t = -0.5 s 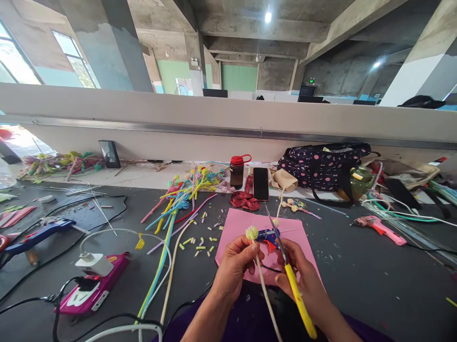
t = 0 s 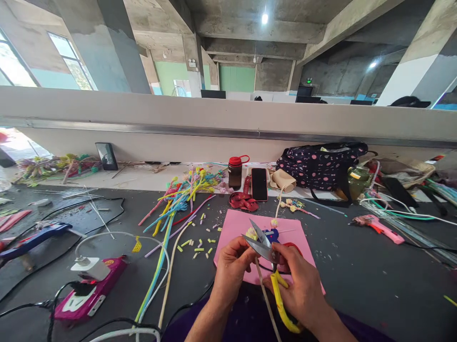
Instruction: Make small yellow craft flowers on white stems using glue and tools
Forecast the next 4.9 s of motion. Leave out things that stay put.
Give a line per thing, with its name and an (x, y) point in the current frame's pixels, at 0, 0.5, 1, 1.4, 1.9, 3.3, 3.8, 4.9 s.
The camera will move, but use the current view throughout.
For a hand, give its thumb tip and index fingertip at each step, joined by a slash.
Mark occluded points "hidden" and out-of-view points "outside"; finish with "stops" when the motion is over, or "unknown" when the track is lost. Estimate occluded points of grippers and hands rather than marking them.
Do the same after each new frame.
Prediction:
scissors with yellow and red handles: (274, 263) (274, 262) (284, 261) (300, 239) (317, 256) (309, 245) (309, 245) (313, 255)
yellow craft flower on white stem: (251, 234) (251, 233) (248, 233) (270, 249) (281, 262) (290, 278) (288, 274) (265, 245)
left hand: (258, 249)/(256, 253) (258, 248)/(256, 253) (256, 245)/(253, 251) (269, 260)/(266, 267) (279, 271)/(274, 280) (283, 288)/(282, 294) (284, 284)/(281, 290) (269, 257)/(263, 263)
right hand: (268, 277)/(273, 246) (267, 276)/(273, 245) (276, 269)/(277, 243) (298, 247)/(299, 228) (324, 264)/(316, 245) (301, 270)/(281, 274) (302, 268)/(279, 263) (312, 248)/(308, 241)

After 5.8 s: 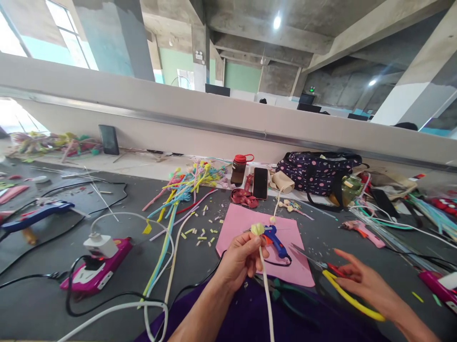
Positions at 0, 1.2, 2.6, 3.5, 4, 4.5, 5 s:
scissors with yellow and red handles: (325, 270) (275, 245) (273, 249) (274, 249) (274, 249) (276, 251) (294, 238)
yellow craft flower on white stem: (257, 230) (255, 225) (252, 228) (252, 227) (251, 227) (249, 223) (252, 227)
left hand: (261, 238)/(264, 245) (260, 236)/(265, 242) (262, 235)/(267, 240) (262, 234)/(266, 239) (261, 235)/(266, 239) (257, 232)/(261, 235) (259, 236)/(265, 240)
right hand: (341, 278)/(336, 253) (280, 261)/(274, 234) (274, 263)/(271, 237) (273, 263)/(271, 238) (272, 262)/(270, 238) (270, 262)/(271, 238) (279, 248)/(282, 230)

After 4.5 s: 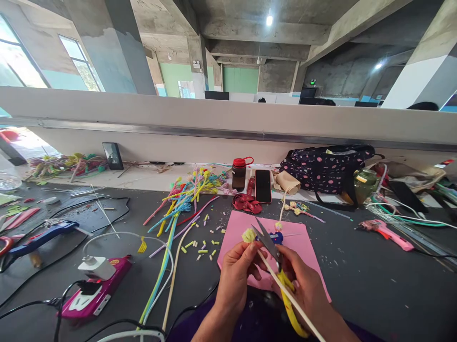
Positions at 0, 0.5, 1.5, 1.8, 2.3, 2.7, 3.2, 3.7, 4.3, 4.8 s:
scissors with yellow and red handles: (280, 266) (299, 264) (291, 304) (309, 292) (300, 283) (298, 281) (310, 277) (303, 282) (357, 301) (335, 261)
yellow craft flower on white stem: (248, 235) (252, 240) (263, 244) (250, 236) (237, 236) (263, 270) (276, 283) (276, 271) (286, 273) (258, 235)
left hand: (257, 246)/(262, 249) (259, 251)/(267, 254) (269, 255)/(270, 260) (257, 246)/(259, 251) (240, 249)/(245, 252) (269, 284)/(270, 282) (278, 294)/(279, 293) (278, 283)/(277, 285) (280, 281)/(282, 283) (258, 251)/(263, 255)
right hand: (275, 279)/(275, 249) (284, 263)/(286, 240) (271, 275)/(278, 253) (297, 262)/(298, 242) (298, 255)/(298, 238) (295, 248)/(296, 236) (303, 245)/(304, 230) (294, 250)/(296, 234) (339, 284)/(336, 249) (337, 261)/(335, 243)

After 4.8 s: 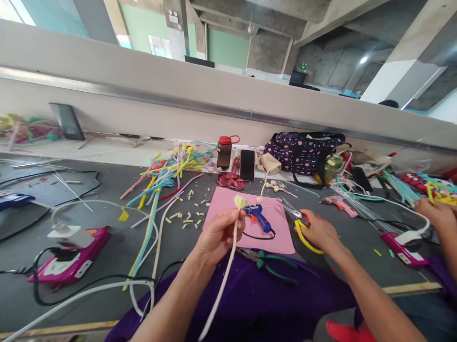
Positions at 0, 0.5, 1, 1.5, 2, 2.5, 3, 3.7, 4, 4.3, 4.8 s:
yellow craft flower on white stem: (240, 201) (238, 203) (230, 200) (229, 201) stops
blue hot glue gun: (255, 211) (255, 211) (255, 209) (277, 198) (274, 190) (277, 199) (271, 214) (268, 217) stops
left hand: (239, 214)/(244, 217) (239, 213)/(242, 215) (231, 209)/(237, 212) (232, 209)/(236, 214) (233, 210)/(237, 215) stops
right hand: (302, 226)/(302, 213) (279, 221)/(280, 220) (261, 218)/(262, 220) (280, 209)/(276, 207) (273, 206)/(271, 201) (276, 214)/(272, 211) (268, 234)/(264, 227) (266, 239)/(265, 224) stops

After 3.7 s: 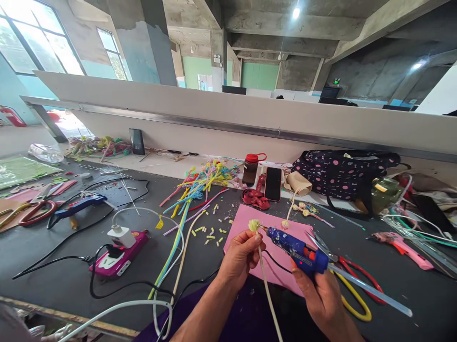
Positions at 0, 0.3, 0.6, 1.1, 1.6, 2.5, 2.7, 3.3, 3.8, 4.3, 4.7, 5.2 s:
yellow craft flower on white stem: (253, 225) (254, 225) (252, 225) (254, 225) (252, 224) (254, 224) (254, 224) (258, 229) (267, 242) (246, 239) (237, 245) (238, 249)
blue hot glue gun: (298, 250) (297, 250) (294, 252) (296, 250) (294, 251) (294, 251) (293, 252) (296, 234) (296, 244) hidden hidden hidden
left hand: (261, 235)/(260, 239) (261, 235)/(261, 239) (260, 234)/(258, 240) (261, 235)/(260, 240) (260, 233)/(258, 239) (260, 233)/(258, 240) (260, 234)/(258, 240) (261, 241)/(263, 247) (267, 256)/(270, 261) (242, 257)/(255, 259) (227, 268)/(248, 268) (228, 272)/(245, 274)
right hand: (294, 276)/(294, 256) (294, 276)/(293, 256) (293, 277)/(292, 258) (294, 275)/(291, 257) (295, 275)/(291, 260) (295, 273)/(291, 258) (295, 273)/(291, 259) (300, 243)/(300, 248) (292, 249)/(294, 244) unknown

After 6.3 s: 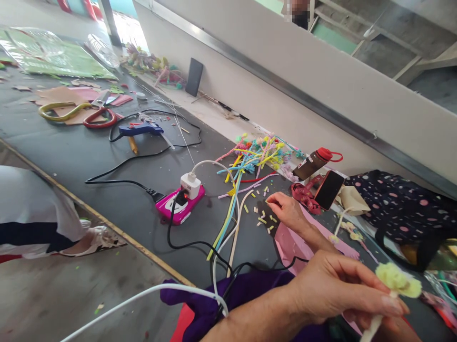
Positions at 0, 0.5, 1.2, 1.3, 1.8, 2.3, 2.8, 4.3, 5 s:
yellow craft flower on white stem: (398, 280) (397, 280) (355, 237) (349, 232) (354, 246) (358, 253) (356, 253) (362, 261) (366, 264)
short yellow pipe cleaner piece: (266, 200) (268, 209) (309, 211) (327, 219) (370, 268) (372, 272) (363, 267) (366, 274) (373, 280)
left hand: (405, 310)/(395, 307) (404, 307)/(393, 307) (364, 255)/(358, 261) (358, 249)/(352, 255) (362, 261)/(356, 266) (366, 269)/(357, 275) (365, 269)/(352, 272) (371, 277)/(354, 278) (368, 279)/(356, 281)
right hand: (271, 204)/(267, 203) (277, 208)/(270, 207) (313, 217)/(306, 209) (329, 225)/(323, 218) (372, 271)/(372, 270) (370, 275)/(374, 277) (369, 272)/(361, 270) (372, 278)/(362, 279) (376, 287)/(374, 284)

